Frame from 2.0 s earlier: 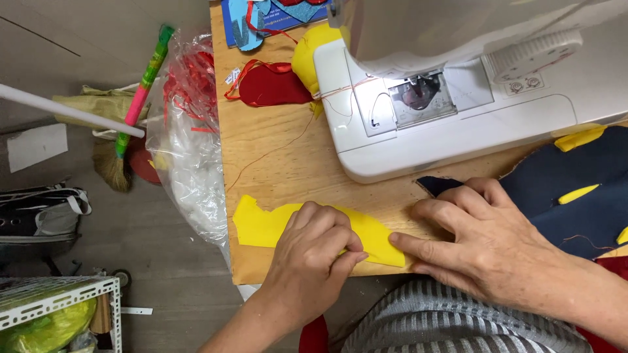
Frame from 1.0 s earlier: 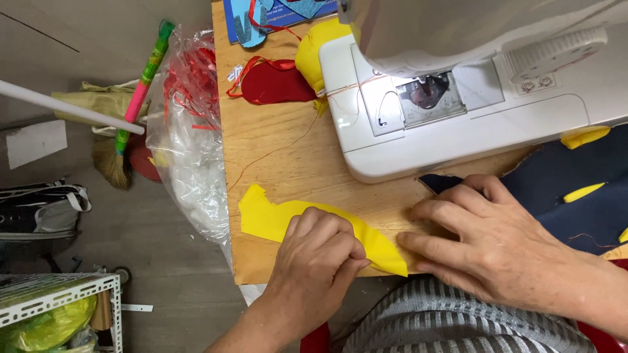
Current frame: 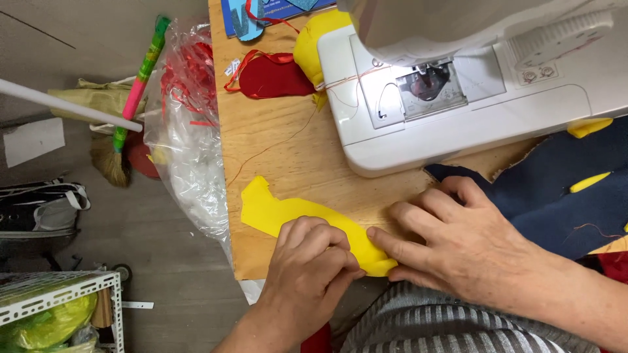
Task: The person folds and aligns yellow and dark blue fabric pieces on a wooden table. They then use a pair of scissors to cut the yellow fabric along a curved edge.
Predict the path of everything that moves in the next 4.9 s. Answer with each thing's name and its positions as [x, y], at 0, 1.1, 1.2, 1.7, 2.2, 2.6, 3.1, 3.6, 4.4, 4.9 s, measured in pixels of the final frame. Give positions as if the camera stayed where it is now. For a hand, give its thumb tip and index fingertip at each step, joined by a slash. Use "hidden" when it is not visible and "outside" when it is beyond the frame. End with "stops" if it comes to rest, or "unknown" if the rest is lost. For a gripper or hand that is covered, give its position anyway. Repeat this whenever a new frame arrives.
yellow fabric piece: [319, 218] [312, 221] [315, 222] [312, 221] [308, 225] [307, 222] [307, 234] [331, 234] [339, 227] [326, 221]
left hand: [362, 263]/[351, 266] [359, 276]/[347, 266] [359, 279]/[349, 264] [359, 284]/[347, 272] [374, 288]/[353, 241] [371, 298]/[353, 247] [243, 226]/[227, 212] [290, 262]/[288, 255] [333, 281]/[313, 248] [390, 282]/[378, 246]
right hand: [386, 273]/[374, 232] [389, 290]/[382, 255] [387, 296]/[380, 261] [387, 299]/[387, 254] [392, 316]/[391, 268] [388, 327]/[375, 275] [395, 321]/[373, 271] [420, 329]/[403, 279] [453, 311]/[441, 280] [431, 294]/[417, 254]

